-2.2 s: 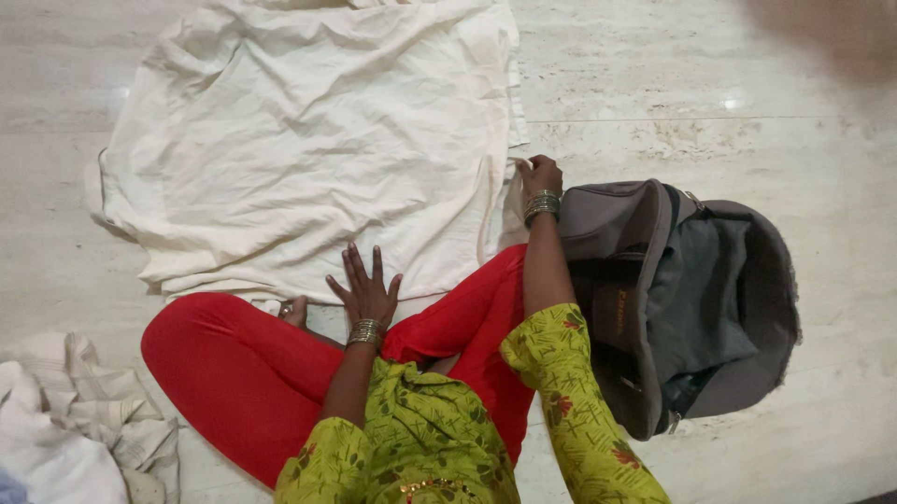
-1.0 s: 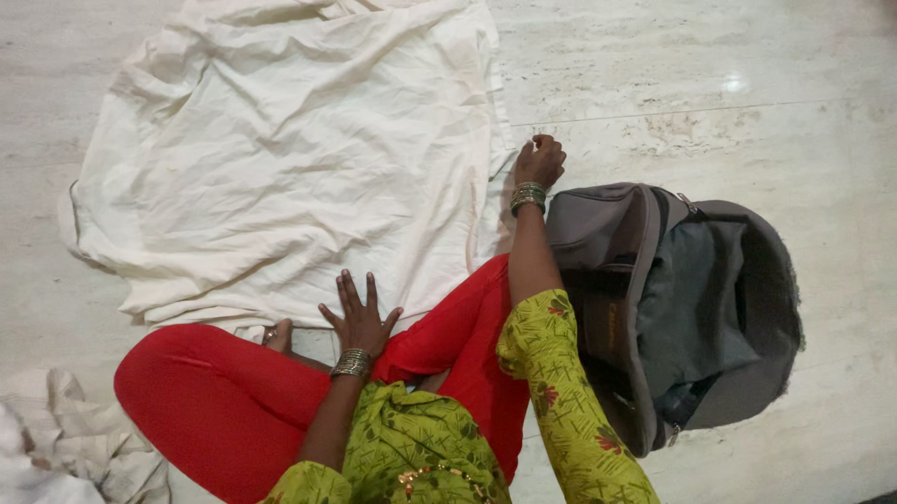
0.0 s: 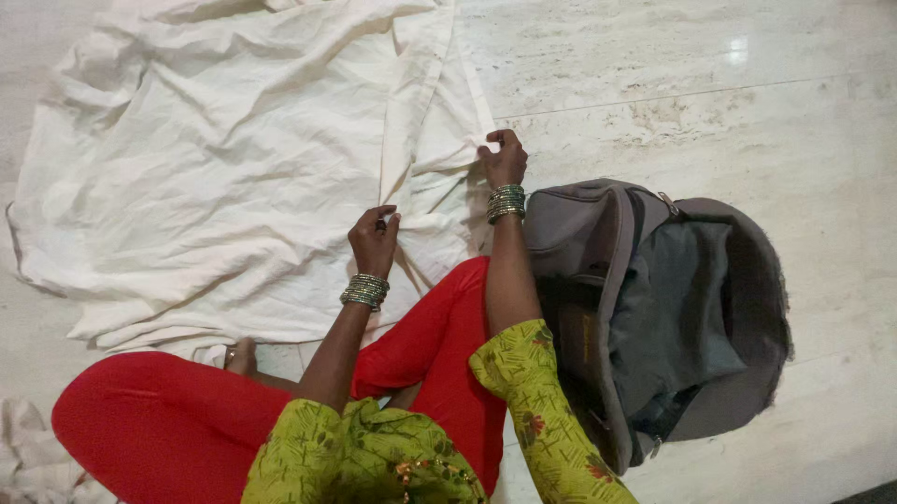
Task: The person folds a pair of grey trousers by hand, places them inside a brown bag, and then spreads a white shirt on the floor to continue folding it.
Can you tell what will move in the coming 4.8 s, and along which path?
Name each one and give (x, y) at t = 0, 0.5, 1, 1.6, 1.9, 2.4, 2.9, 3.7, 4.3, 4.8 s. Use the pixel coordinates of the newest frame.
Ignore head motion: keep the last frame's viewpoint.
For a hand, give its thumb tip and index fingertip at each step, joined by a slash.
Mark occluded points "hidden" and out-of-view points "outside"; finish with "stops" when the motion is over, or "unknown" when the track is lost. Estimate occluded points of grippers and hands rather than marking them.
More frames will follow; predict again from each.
white shirt: (249, 165) (248, 166) (243, 170) (243, 168) (247, 169) (245, 171) (250, 171) (241, 177) stops
left hand: (397, 215)/(392, 209) (380, 229)/(373, 206) (375, 231)/(366, 208) (352, 239)/(333, 212) (350, 240)/(331, 214) (337, 252)/(313, 228) (338, 254)/(311, 231) (328, 262)/(292, 240) (300, 268)/(248, 253) (243, 278)/(175, 274)
right hand: (482, 148)/(492, 138) (480, 140)/(491, 115) (467, 130)/(472, 127) (475, 123)/(477, 122) (484, 139)/(487, 122) (466, 131)/(470, 110) (475, 175)/(495, 153) (437, 168)/(429, 168) (438, 173)/(440, 135) (461, 142)/(457, 132)

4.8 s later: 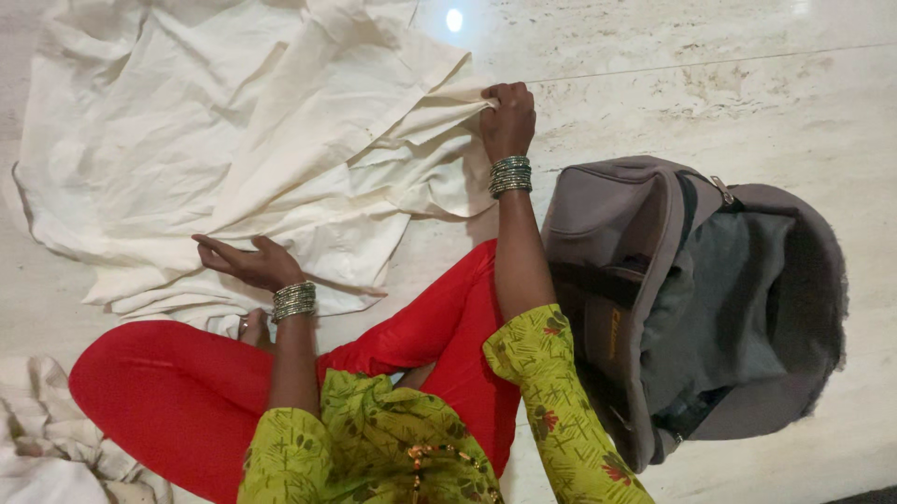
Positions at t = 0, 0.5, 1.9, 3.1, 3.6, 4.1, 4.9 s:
white shirt: (252, 140) (249, 146) (252, 157) (239, 145) (253, 142) (260, 139) (253, 121)
left hand: (253, 243)/(184, 236) (377, 211)/(381, 181) (509, 203)/(507, 171) (516, 196)/(507, 159) (423, 195)/(420, 181) (436, 257)/(438, 246) (456, 244)/(456, 240)
right hand: (491, 108)/(488, 96) (477, 117)/(497, 88) (478, 111)/(491, 104) (521, 140)/(525, 140) (529, 122)/(540, 119) (434, 94)/(437, 87) outside

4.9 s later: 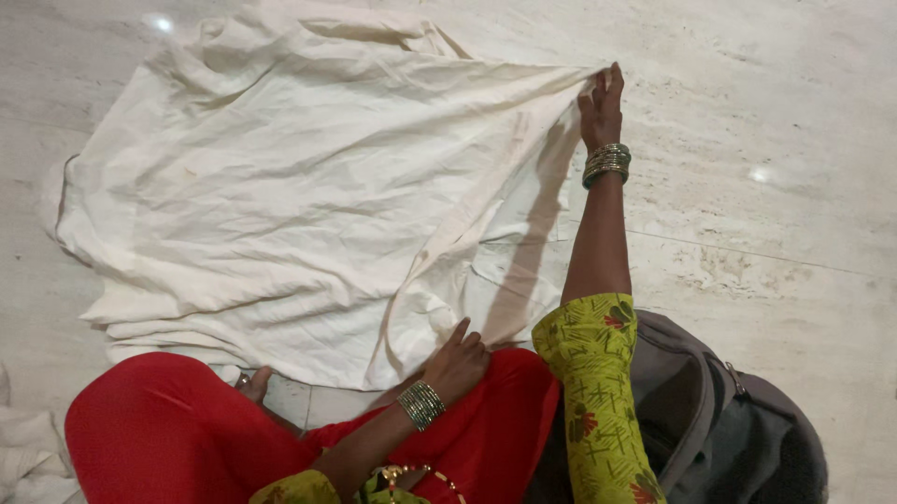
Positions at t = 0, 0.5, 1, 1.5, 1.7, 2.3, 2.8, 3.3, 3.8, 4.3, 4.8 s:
white shirt: (320, 203) (312, 208) (307, 220) (313, 242) (306, 243) (317, 240) (320, 237) (334, 220) (325, 213) (326, 212) (323, 223)
left hand: (478, 364)/(478, 359) (485, 356)/(480, 353) (498, 389)/(509, 377) (379, 407)/(375, 381) (382, 406)/(377, 384) (391, 406)/(388, 389) (274, 381)/(274, 367) (290, 374)/(274, 371) (221, 268)/(188, 246) (227, 262)/(220, 247) (262, 295)/(252, 265)
right hand: (592, 94)/(616, 67) (485, 210)/(492, 221) (513, 249)/(509, 249) (536, 298)/(563, 296) (457, 349)/(485, 300) (424, 306)/(443, 272) (397, 281)/(427, 248) (395, 262)/(428, 232) (389, 267)/(412, 238) (370, 259)/(392, 229) (318, 291)/(337, 257)

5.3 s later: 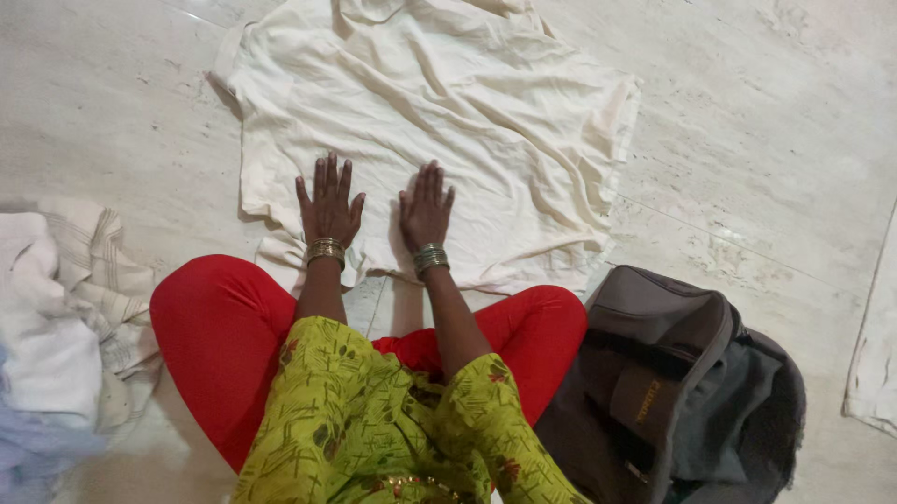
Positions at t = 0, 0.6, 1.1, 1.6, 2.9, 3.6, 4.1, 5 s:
white shirt: (428, 140) (424, 139) (431, 145) (431, 145) (445, 137) (452, 147) (441, 136) (444, 133)
left hand: (361, 194)/(348, 160) (331, 177)/(304, 152) (406, 209)/(403, 176) (406, 209)/(404, 178) (407, 200)/(404, 166) (401, 197)/(400, 164) stops
right hand: (404, 193)/(425, 166) (467, 209)/(497, 194) (413, 206)/(437, 180) (485, 221)/(517, 210) (564, 265)/(569, 267) (622, 284)/(629, 286) (586, 254)/(603, 250) (612, 203)/(615, 208)

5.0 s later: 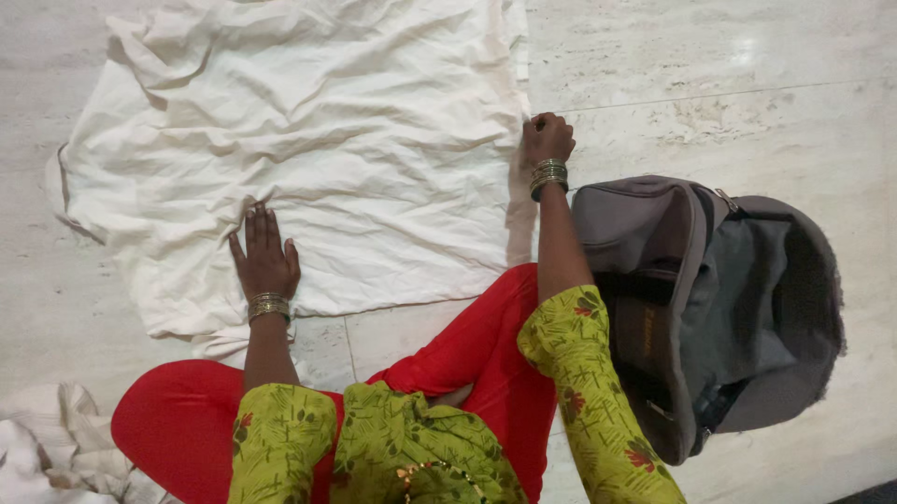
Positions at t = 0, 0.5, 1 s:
right hand: (528, 124)/(534, 127) (516, 138)/(524, 133) (383, 219)/(404, 180)

